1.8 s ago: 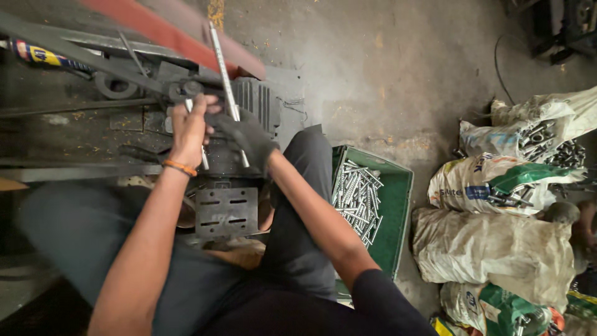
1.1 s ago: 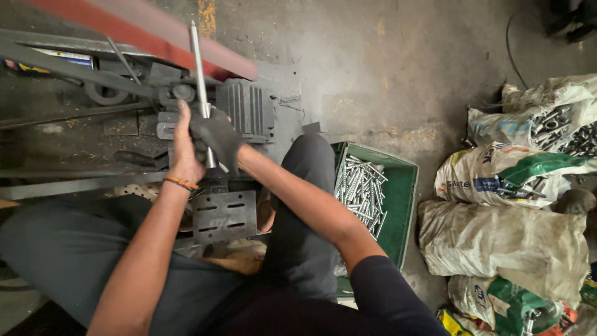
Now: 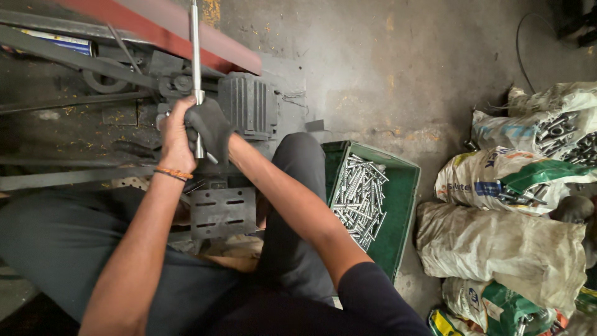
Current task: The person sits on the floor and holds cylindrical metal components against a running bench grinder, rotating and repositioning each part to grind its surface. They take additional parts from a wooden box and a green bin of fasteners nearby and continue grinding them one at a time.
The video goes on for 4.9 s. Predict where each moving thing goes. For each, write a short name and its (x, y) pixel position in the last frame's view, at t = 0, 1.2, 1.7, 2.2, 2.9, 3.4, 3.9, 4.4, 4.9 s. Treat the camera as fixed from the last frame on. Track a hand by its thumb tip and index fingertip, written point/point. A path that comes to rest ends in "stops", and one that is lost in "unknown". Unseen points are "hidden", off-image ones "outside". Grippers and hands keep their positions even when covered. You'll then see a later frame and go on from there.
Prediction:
steel mandrel rod with handle: (198, 88) (195, 64) (194, 54) (190, 48) (191, 44) (193, 44) (194, 44) (193, 48) (192, 63)
perforated steel tube: (196, 49) (195, 30) (195, 25) (190, 23) (192, 19) (194, 18) (196, 19) (194, 20) (194, 25)
perforated steel tube: (191, 138) (183, 117) (182, 110) (180, 105) (181, 107) (181, 107) (180, 107) (180, 111) (182, 126)
left hand: (191, 97)/(197, 102) (182, 68)/(188, 77) (158, 62)/(180, 67) (155, 61)/(177, 72) (160, 63)/(180, 82) (161, 62)/(181, 81) (162, 63)/(180, 88) (160, 67)/(181, 84) (160, 86)/(179, 100)
right hand: (182, 110)/(185, 118) (175, 81)/(180, 98) (165, 63)/(170, 76) (165, 76)/(165, 77) (164, 69)/(162, 71) (162, 62)/(165, 72) (164, 64)/(168, 73) (166, 63)/(160, 71) (165, 89)/(161, 79)

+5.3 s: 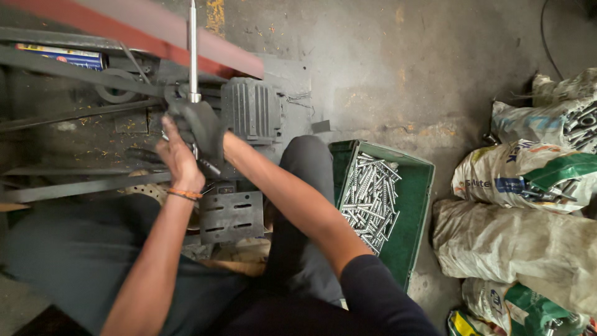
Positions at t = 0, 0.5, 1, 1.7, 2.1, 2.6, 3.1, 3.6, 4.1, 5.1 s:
steel mandrel rod with handle: (194, 90) (199, 109) (197, 97) (242, 199) (239, 201) (233, 159) (207, 106) (206, 109) (204, 111) (194, 92)
perforated steel tube: (193, 50) (197, 70) (179, 60) (73, 90) (127, 109) (213, 114) (200, 66) (205, 70) (203, 71) (192, 51)
perforated steel tube: (191, 154) (197, 171) (161, 140) (72, 124) (130, 149) (193, 152) (171, 133) (208, 166) (205, 164) (194, 150)
left hand: (165, 119)/(186, 127) (170, 137)/(189, 151) (160, 115)/(180, 130) (98, 103)/(78, 90) (106, 97)/(134, 101) (210, 114)/(216, 128) (175, 110)/(187, 122) (181, 129)/(205, 128) (186, 131)/(207, 128) (172, 109)/(194, 108)
right hand: (169, 124)/(170, 118) (182, 140)/(184, 147) (185, 120)/(180, 119) (263, 215)/(259, 229) (256, 217)/(255, 229) (220, 185)/(224, 181) (186, 118)/(188, 127) (184, 136)/(190, 143) (190, 140)/(188, 137) (171, 111)/(176, 123)

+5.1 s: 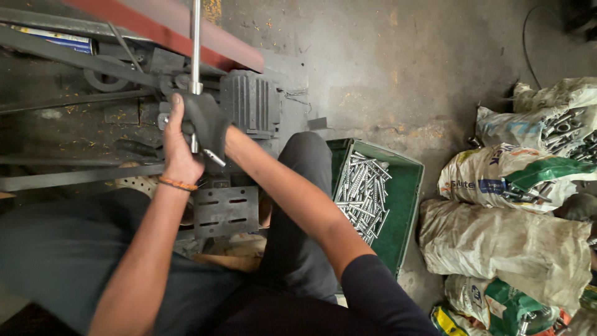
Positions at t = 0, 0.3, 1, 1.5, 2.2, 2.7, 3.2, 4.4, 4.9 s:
steel mandrel rod with handle: (196, 82) (191, 64) (192, 42) (192, 40) (286, 94) (358, 225) (277, 201) (201, 102) (201, 102)
perforated steel tube: (196, 40) (192, 27) (194, 15) (194, 14) (313, 48) hidden hidden hidden hidden
perforated steel tube: (194, 142) (190, 126) (187, 105) (185, 104) (202, 117) (167, 85) (167, 83) (197, 59) (200, 59)
left hand: (173, 99)/(195, 99) (171, 81)/(186, 79) (173, 58)/(185, 62) (172, 59)/(183, 63) (193, 63)/(215, 81) (135, 59)/(149, 57) (131, 54)/(145, 51) (198, 116)/(206, 120) (193, 115)/(199, 118)
right hand: (171, 101)/(176, 114) (164, 86)/(164, 93) (165, 73)/(157, 55) (165, 56)/(157, 58) (261, 93)/(274, 114) (375, 201)/(370, 212) (282, 223)/(275, 212) (183, 124)/(184, 135) (183, 143)/(181, 136)

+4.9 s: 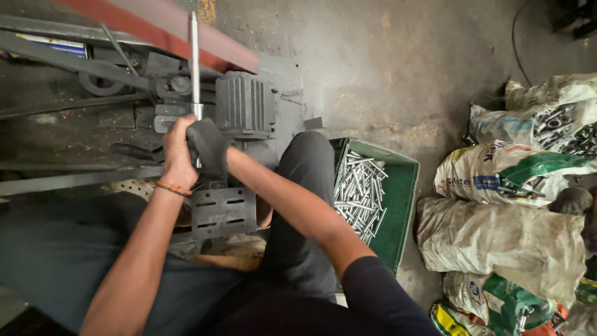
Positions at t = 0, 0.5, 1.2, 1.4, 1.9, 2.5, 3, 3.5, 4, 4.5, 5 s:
steel mandrel rod with handle: (197, 103) (191, 96) (188, 91) (188, 89) (186, 77) (187, 62) (188, 51) (195, 48) stops
perforated steel tube: (195, 61) (190, 55) (187, 47) (187, 45) (185, 34) (187, 27) (189, 22) (197, 19) stops
left hand: (189, 116)/(195, 119) (182, 111)/(187, 116) (176, 103)/(184, 110) (177, 102)/(184, 110) (174, 86)/(181, 92) (175, 68)/(183, 74) (174, 54)/(184, 65) (198, 63)/(187, 61) stops
right hand: (179, 144)/(178, 137) (171, 119)/(169, 127) (165, 109)/(163, 120) (156, 118)/(162, 124) (164, 100)/(167, 117) (164, 76)/(162, 90) (161, 68)/(160, 73) (163, 62)/(155, 68) (164, 62)/(152, 63) (166, 58)/(159, 60) (159, 70)/(152, 64)

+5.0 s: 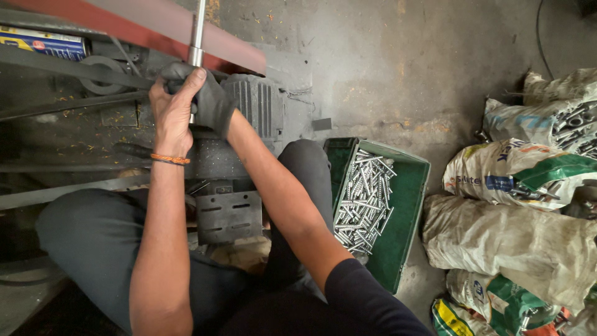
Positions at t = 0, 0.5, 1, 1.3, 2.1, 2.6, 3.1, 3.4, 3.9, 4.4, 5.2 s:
steel mandrel rod with handle: (195, 53) (191, 76) (200, 107) (201, 112) (212, 128) (223, 126) (223, 123) (220, 115) (203, 113) (196, 96) (192, 54)
perforated steel tube: (199, 22) (191, 34) (200, 63) (200, 69) (106, 86) (48, 73) (170, 66) (206, 75) (199, 69) (196, 52) (192, 30)
left hand: (201, 73)/(187, 69) (188, 95)/(187, 94) (194, 129)/(196, 129) (195, 133)/(200, 136) (93, 97)/(70, 78) outside (191, 79)/(203, 84) (227, 124)/(230, 128) (196, 125)/(205, 129) (185, 106)/(195, 111) (181, 58)/(179, 66)
right hand: (158, 79)/(151, 73) (165, 98)/(164, 101) (178, 130)/(176, 138) (185, 160)/(182, 151) (216, 152)/(221, 138) (232, 154)/(233, 146) (224, 157)/(229, 153) (212, 147)/(211, 153) (184, 152)/(184, 148) (168, 108)/(168, 123) (167, 61)/(169, 78)

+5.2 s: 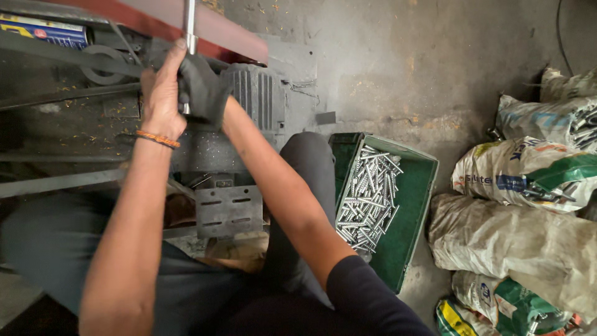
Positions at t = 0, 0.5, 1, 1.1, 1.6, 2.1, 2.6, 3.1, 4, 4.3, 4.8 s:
steel mandrel rod with handle: (190, 41) (183, 52) (236, 111) (296, 146) (363, 220) (383, 75) (355, 55) (353, 57) (346, 63) stops
perforated steel tube: (190, 16) (181, 21) (250, 42) (346, 87) hidden hidden hidden hidden hidden hidden hidden
left hand: (178, 44)/(178, 55) (173, 58)/(166, 64) (231, 146)/(218, 128) (285, 184)/(279, 161) (358, 255)/(355, 222) (200, 335)/(196, 309) outside outside outside outside outside
right hand: (164, 48)/(166, 66) (155, 66)/(156, 81) (199, 164)/(191, 146) (255, 171)/(248, 147) (385, 204)/(386, 221) (354, 53)/(354, 79) (321, 38)/(328, 58) (323, 40)/(328, 56) (316, 44)/(323, 60) stops

